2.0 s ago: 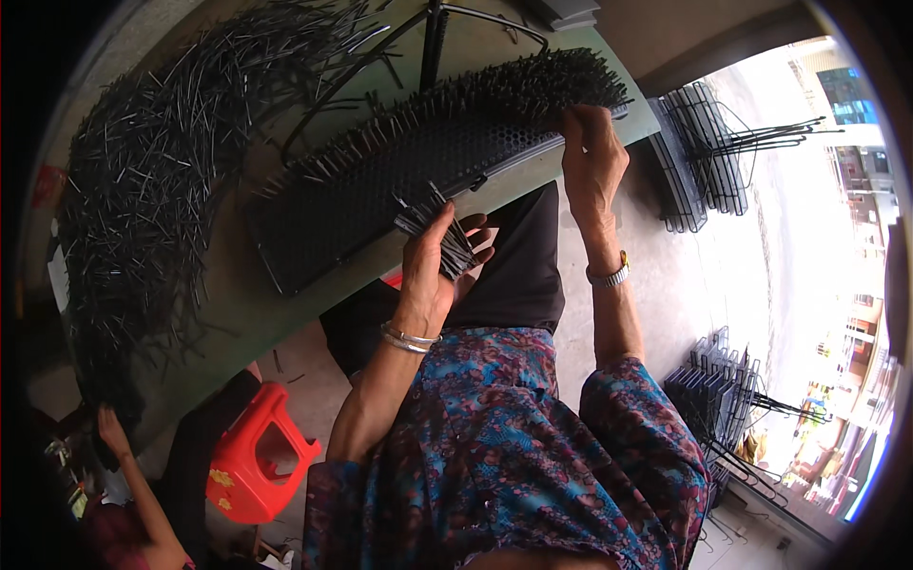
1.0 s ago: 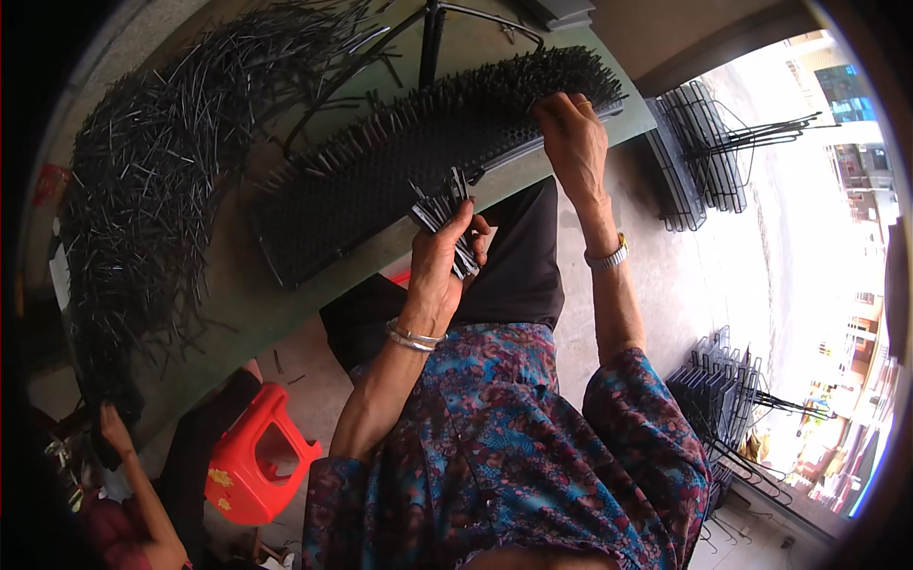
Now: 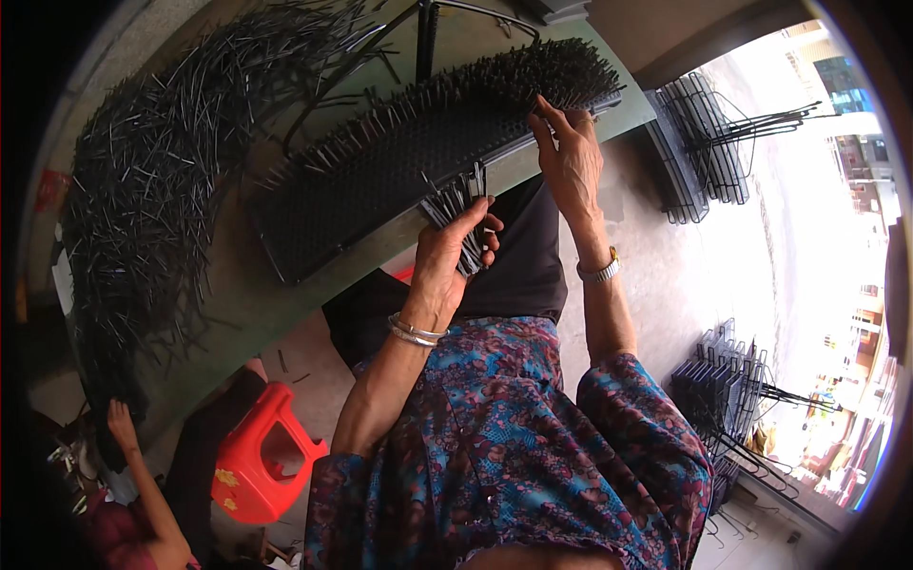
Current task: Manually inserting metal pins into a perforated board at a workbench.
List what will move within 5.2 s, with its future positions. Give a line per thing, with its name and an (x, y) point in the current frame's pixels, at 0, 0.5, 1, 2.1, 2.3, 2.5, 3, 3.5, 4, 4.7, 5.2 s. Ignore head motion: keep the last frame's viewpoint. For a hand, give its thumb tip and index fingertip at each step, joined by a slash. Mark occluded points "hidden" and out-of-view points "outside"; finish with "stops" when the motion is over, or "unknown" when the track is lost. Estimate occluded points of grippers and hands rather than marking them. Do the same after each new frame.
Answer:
bundle of dark metal pins: (459, 214) (462, 220) (441, 214) (438, 213) (437, 215) (438, 219) (439, 218) (439, 217) (437, 216) (431, 221) (444, 221)
left hand: (481, 200)/(490, 205) (489, 206)/(495, 208) (454, 187)/(467, 187) (452, 187)/(466, 192) (454, 189)/(466, 192) (458, 190)/(469, 193) (463, 195)/(475, 196) (462, 194)/(475, 194) (462, 195)/(472, 194) (449, 185)/(459, 189) (454, 192)/(467, 189)
right hand: (536, 119)/(543, 103) (497, 178)/(493, 182) (532, 97)/(534, 93) (487, 86)/(486, 72) (460, 155)/(461, 149) (462, 172)/(460, 169) (468, 173)/(464, 173) (470, 172)/(465, 171) (472, 173)/(465, 172) (527, 124)/(524, 120) (533, 84)/(536, 78)

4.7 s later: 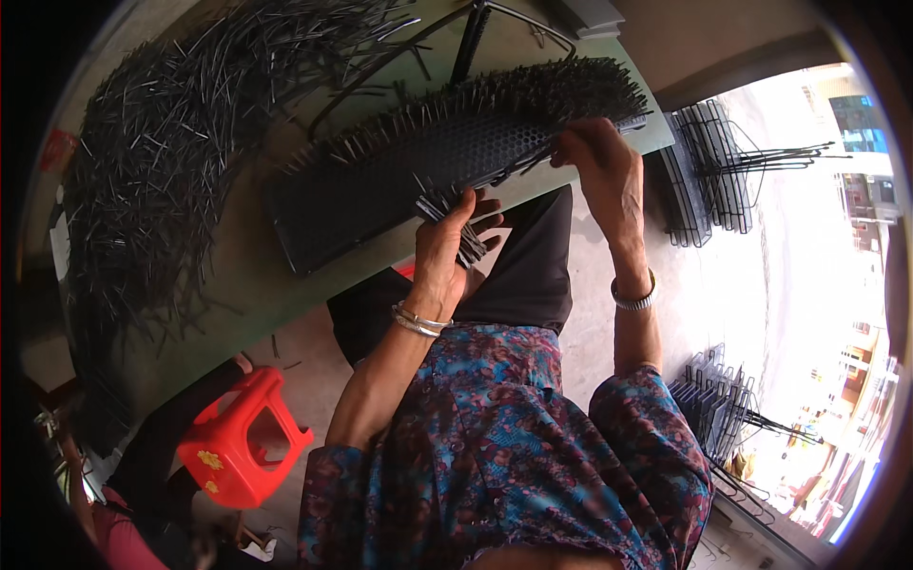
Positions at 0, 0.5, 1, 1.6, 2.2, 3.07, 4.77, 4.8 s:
right hand: (562, 140)/(558, 136) (569, 100)/(573, 95) (559, 96)/(561, 89) (543, 104)/(542, 97) (537, 96)/(538, 91) (550, 98)/(553, 95) (562, 112)/(564, 106) (562, 113)/(565, 107)

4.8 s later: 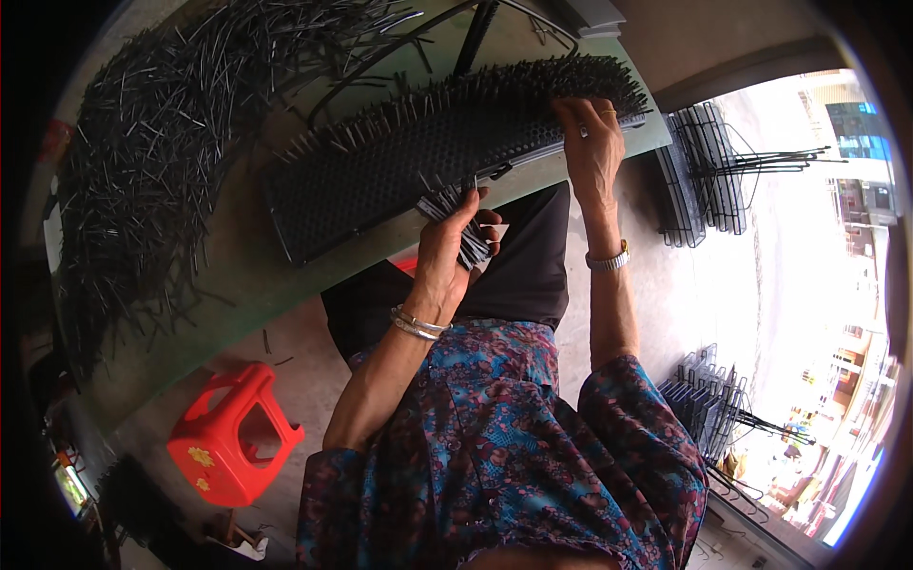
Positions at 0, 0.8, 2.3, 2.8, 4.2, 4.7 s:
bundle of dark metal pins: (455, 221) (456, 220) (459, 219) (455, 218) (474, 218) (474, 224)
left hand: (472, 190)/(486, 194) (474, 192)/(486, 195) (474, 190)/(488, 193) (474, 190)/(487, 194) (500, 191)/(506, 195) (504, 201)/(511, 206)
right hand: (562, 108)/(565, 102) (555, 103)/(560, 94) (547, 99)/(555, 93) (552, 110)/(553, 100) (518, 176)/(510, 172) (522, 182)/(520, 184)

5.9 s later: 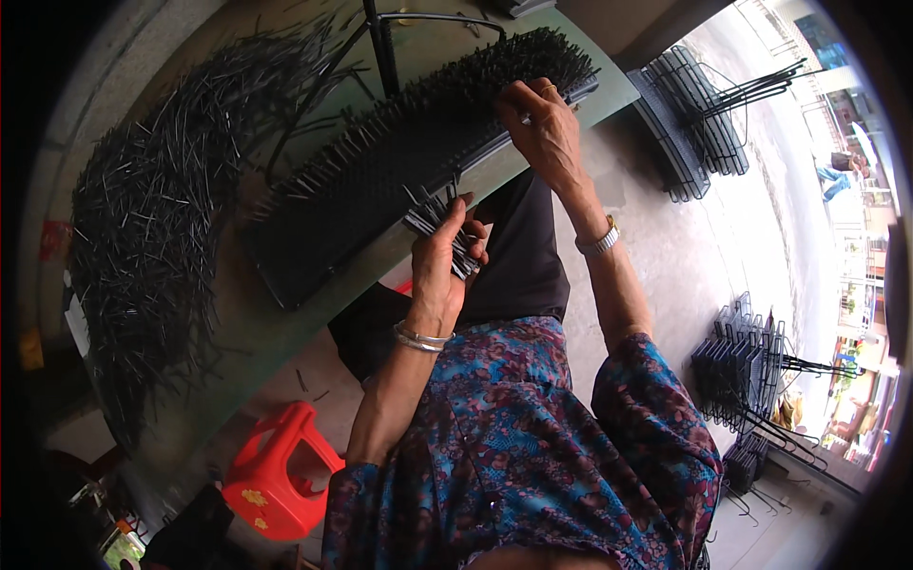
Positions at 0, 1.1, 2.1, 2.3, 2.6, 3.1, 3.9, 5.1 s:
bundle of dark metal pins: (442, 229) (445, 241) (435, 198) (419, 192) (393, 198) (400, 231) (430, 224) (447, 219)
single dark metal pin: hidden hidden (425, 162) (410, 157) (403, 170) (548, 154) hidden hidden
left hand: (457, 201)/(473, 197) (469, 207)/(476, 214) (406, 173)/(436, 166) (392, 172)/(432, 156) (414, 179)/(429, 167) (412, 211)/(424, 216) (455, 208)/(466, 215) (476, 203)/(481, 217)
right hand: (505, 105)/(506, 99) (475, 189)/(473, 180) (489, 145)/(464, 140) (470, 141)/(445, 136) (452, 155)/(436, 149) (597, 151)/(587, 144) (525, 106)/(526, 99) (491, 167)/(489, 166)

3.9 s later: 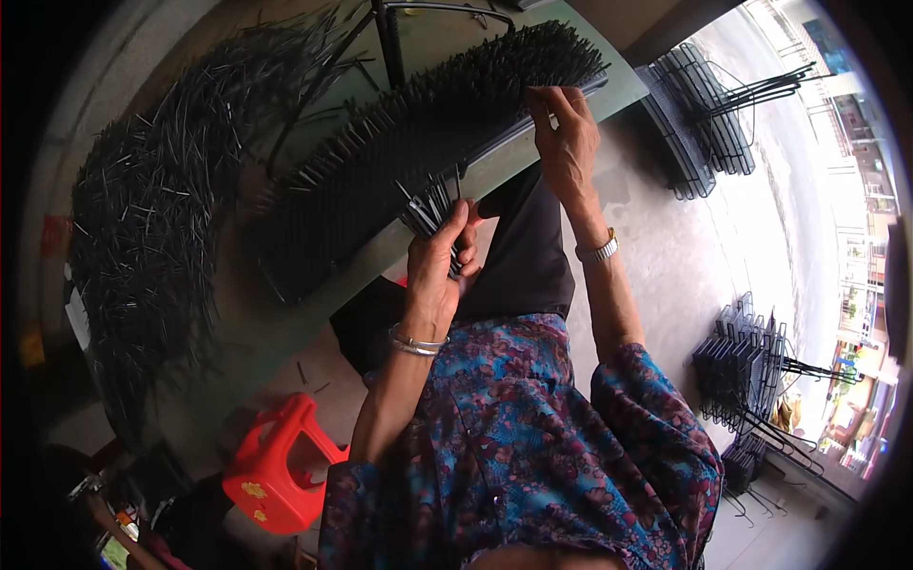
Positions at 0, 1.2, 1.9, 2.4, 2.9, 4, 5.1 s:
bundle of dark metal pins: (435, 218) (453, 213) (428, 217) (438, 217) (430, 218) (414, 221) (415, 215)
left hand: (461, 202)/(472, 209) (483, 198)/(488, 212) (444, 199)/(459, 197) (455, 198)/(470, 197) (452, 202)/(465, 204) (428, 204)/(445, 201) (438, 199)/(450, 196)
right hand: (534, 100)/(535, 93) (499, 161)/(496, 159) (536, 92)/(536, 86) (518, 104)/(522, 89) (463, 178)/(462, 178) (482, 76)/(484, 68) (446, 145)/(448, 137)

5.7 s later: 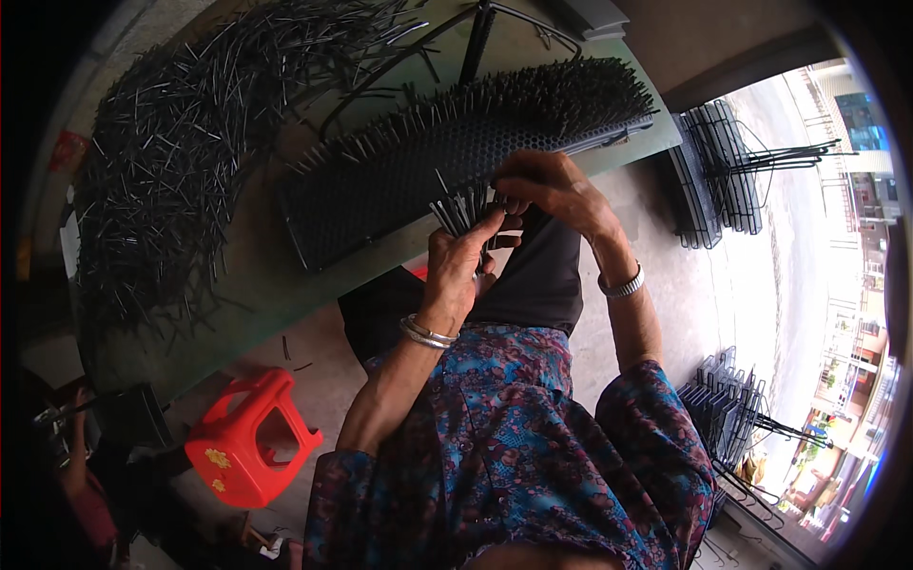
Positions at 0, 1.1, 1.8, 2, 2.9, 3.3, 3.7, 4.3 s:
left hand: (500, 209)/(508, 210) (475, 196)/(494, 197) (468, 199)/(485, 204) (468, 200)/(482, 205) (469, 201)/(482, 207) (476, 200)/(490, 205) (473, 201)/(487, 205) (488, 200)/(501, 204)
right hand: (505, 186)/(501, 187) (565, 104)/(567, 98) (557, 98)/(556, 90) (550, 96)/(551, 91) (550, 107)/(549, 99) (542, 98)/(549, 98) (546, 108)/(552, 100) (528, 149)/(531, 132)

